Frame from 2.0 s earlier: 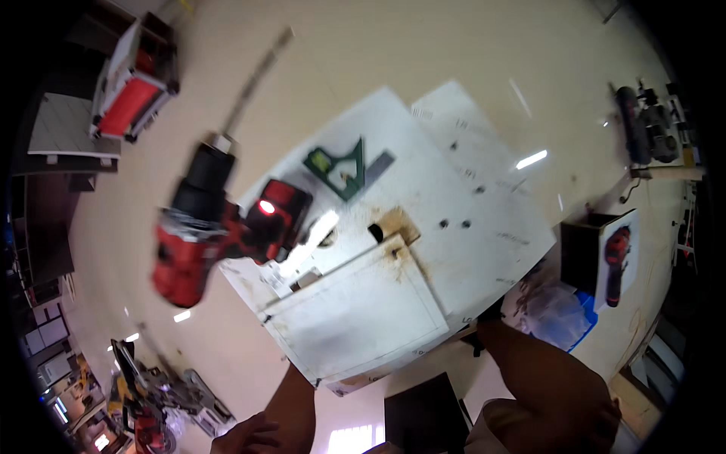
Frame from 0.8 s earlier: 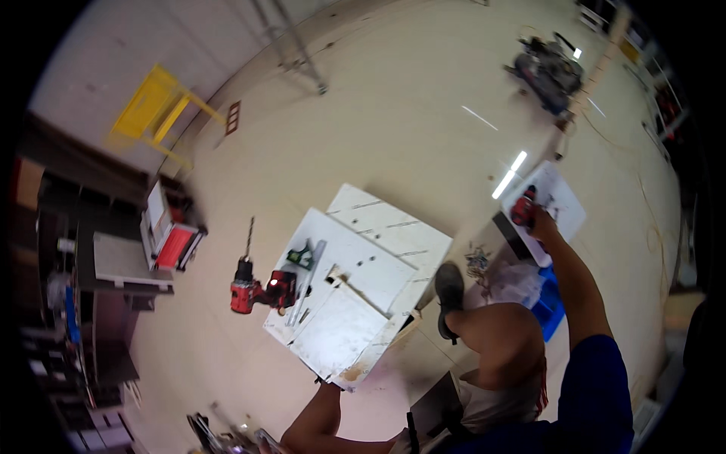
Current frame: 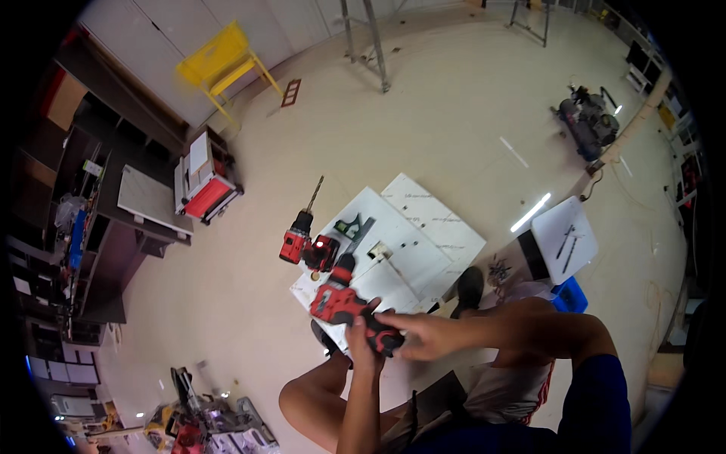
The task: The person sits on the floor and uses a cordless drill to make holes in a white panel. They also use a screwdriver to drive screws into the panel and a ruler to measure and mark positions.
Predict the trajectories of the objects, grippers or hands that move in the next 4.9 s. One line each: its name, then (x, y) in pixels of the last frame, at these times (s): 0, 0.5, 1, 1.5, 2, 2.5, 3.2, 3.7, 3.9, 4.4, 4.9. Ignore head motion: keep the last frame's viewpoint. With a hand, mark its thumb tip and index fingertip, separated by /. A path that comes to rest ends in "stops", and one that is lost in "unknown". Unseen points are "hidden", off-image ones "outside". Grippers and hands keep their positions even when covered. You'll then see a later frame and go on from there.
compact red cordless drill with short bit: (344, 304) (288, 317) (337, 292) (335, 294) (338, 292) (334, 286) (329, 285) (328, 287) (332, 287) (345, 286) (313, 327)
left hand: (367, 318)/(359, 302) (324, 330)/(315, 313) (342, 306)/(342, 296) (340, 305)/(341, 301) (343, 301)/(344, 291) (341, 296)/(344, 283) (335, 295)/(338, 284) (337, 298)/(339, 290) (340, 297)/(343, 288) (349, 295)/(349, 287) (326, 334)/(324, 321)
right hand: (398, 348)/(378, 309) (408, 294)/(399, 291) (405, 309)/(401, 305) (405, 311)/(401, 305) (403, 310)/(398, 306) (399, 312)/(394, 309) (397, 315)/(394, 311) (396, 319)/(396, 317) (396, 321)/(396, 317) (399, 321)/(397, 317) (406, 319)/(400, 313)

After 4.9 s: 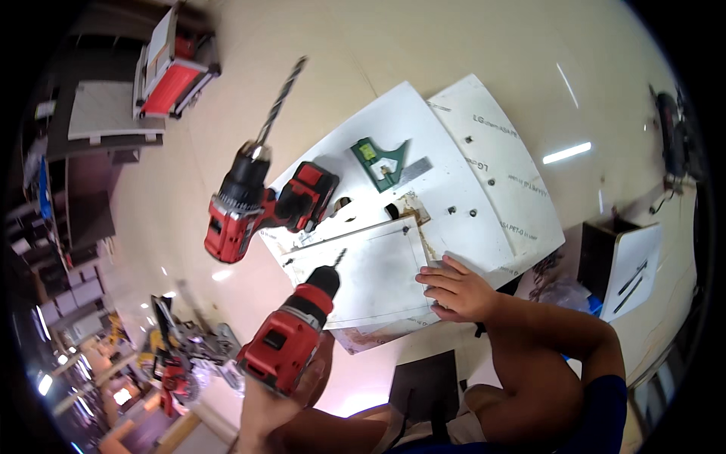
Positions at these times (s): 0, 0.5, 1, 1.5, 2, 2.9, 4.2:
compact red cordless drill with short bit: (286, 340) (267, 355) (475, 328) (520, 203) (514, 205) (527, 215) (527, 215)
left hand: (307, 364)/(304, 337) (280, 383)/(269, 363) (441, 401)/(437, 361) (433, 368)/(445, 329) (435, 357)/(446, 322) (278, 357)/(270, 332) (334, 382)/(341, 367)
right hand: (437, 305)/(431, 295) (443, 307)/(428, 293) (432, 351)/(438, 315) (532, 219)/(529, 188) (532, 216)/(516, 185) (503, 370)/(506, 356) (512, 365)/(509, 361)

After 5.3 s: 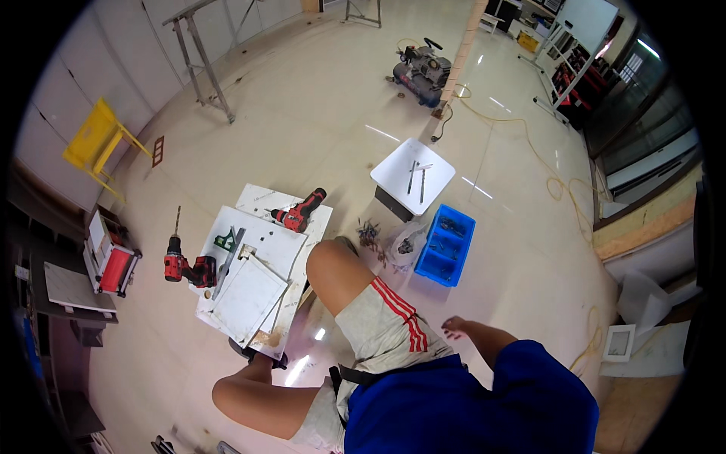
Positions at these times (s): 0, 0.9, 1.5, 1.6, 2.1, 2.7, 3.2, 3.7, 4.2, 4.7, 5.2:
left hand: (314, 426)/(318, 419) (275, 414)/(278, 405) (318, 432)/(324, 426) (292, 428)/(297, 421) (254, 406)/(251, 396) (264, 416)/(260, 403) (291, 427)/(296, 418) (246, 418)/(235, 412) (245, 387)/(215, 385) (221, 384)/(216, 379) (302, 433)/(304, 418)
right hand: (440, 328)/(441, 330) (389, 285)/(387, 277) (440, 338)/(442, 337) (423, 320)/(424, 321) (394, 319)/(391, 317) (387, 283)/(379, 287) (409, 302)/(404, 308) (397, 308)/(395, 280) (346, 293)/(337, 249) (328, 246)/(325, 235) (389, 320)/(390, 274)

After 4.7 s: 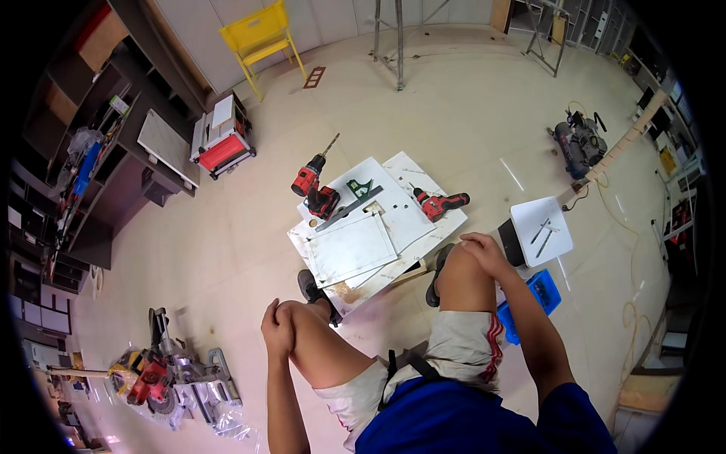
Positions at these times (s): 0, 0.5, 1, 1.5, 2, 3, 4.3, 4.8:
compact red cordless drill with short bit: (438, 204) (438, 204) (438, 204) (438, 204) (438, 204) (438, 204) (439, 218) (414, 221)
small white rectangular panel: (352, 250) (352, 250) (352, 250) (352, 250) (352, 250) (349, 251) (352, 267) (353, 265)
left hand: (283, 307)/(278, 300) (315, 390)/(323, 378) (334, 374)/(288, 364) (300, 333)/(273, 315) (294, 292)/(278, 284) (322, 275)/(309, 278) stops
right hand: (463, 247)/(463, 236) (473, 338)/(495, 300) (460, 347)/(496, 301) (471, 262)/(472, 240) (395, 221)/(391, 215) (379, 228)/(378, 223) (455, 218)/(448, 203) (429, 223)/(423, 207)

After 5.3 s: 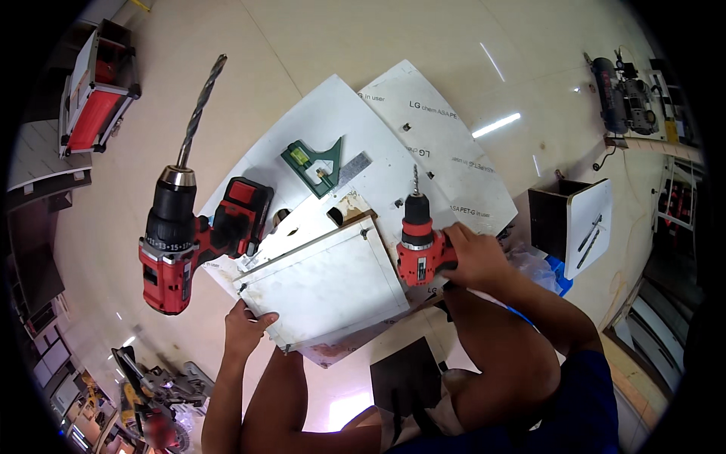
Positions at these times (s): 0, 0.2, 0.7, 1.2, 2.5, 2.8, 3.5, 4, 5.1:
compact red cordless drill with short bit: (422, 250) (403, 253) (426, 298) (409, 265) (434, 271) (427, 266) (484, 192) (464, 183) (471, 180)
small white rectangular panel: (322, 284) (322, 283) (317, 280) (317, 278) (318, 283) (317, 284) (325, 291) (319, 300) (319, 300)
left hand: (275, 316)/(259, 306) (276, 316)/(260, 305) (280, 315)/(263, 302) (278, 318)/(263, 309) (278, 319)/(260, 303) (279, 319)/(261, 303) (277, 327)/(267, 312) (231, 368)/(213, 354) (289, 436)/(279, 413)
right hand: (442, 271)/(445, 234) (420, 274)/(427, 235) (453, 281)/(431, 268) (442, 233)/(404, 229) (464, 235)/(430, 238) (455, 231)/(416, 237) (492, 225)/(499, 187) (490, 202)/(479, 164) (507, 422)/(550, 386)

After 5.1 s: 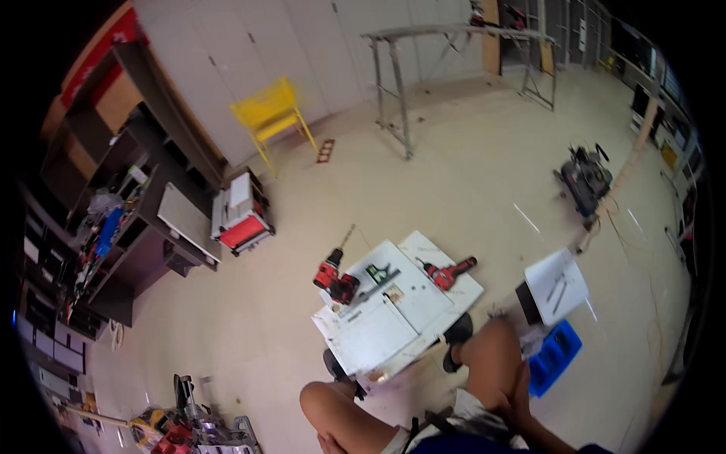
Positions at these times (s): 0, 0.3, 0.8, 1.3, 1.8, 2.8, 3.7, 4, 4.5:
left hand: (325, 431)/(321, 428) (329, 406)/(298, 402) (315, 401)/(291, 393) (315, 399)/(278, 387) (301, 379)/(298, 378) (349, 363)/(342, 367) (344, 369)/(340, 372) (338, 377)/(335, 380) (342, 370)/(340, 374)
right hand: (494, 397)/(521, 362) (478, 369)/(501, 326) (468, 328)/(467, 318) (466, 321)/(463, 317) (483, 373)/(479, 369) (496, 342)/(502, 341) (502, 316)/(503, 312) (503, 327)/(503, 327) (484, 342)/(485, 342)

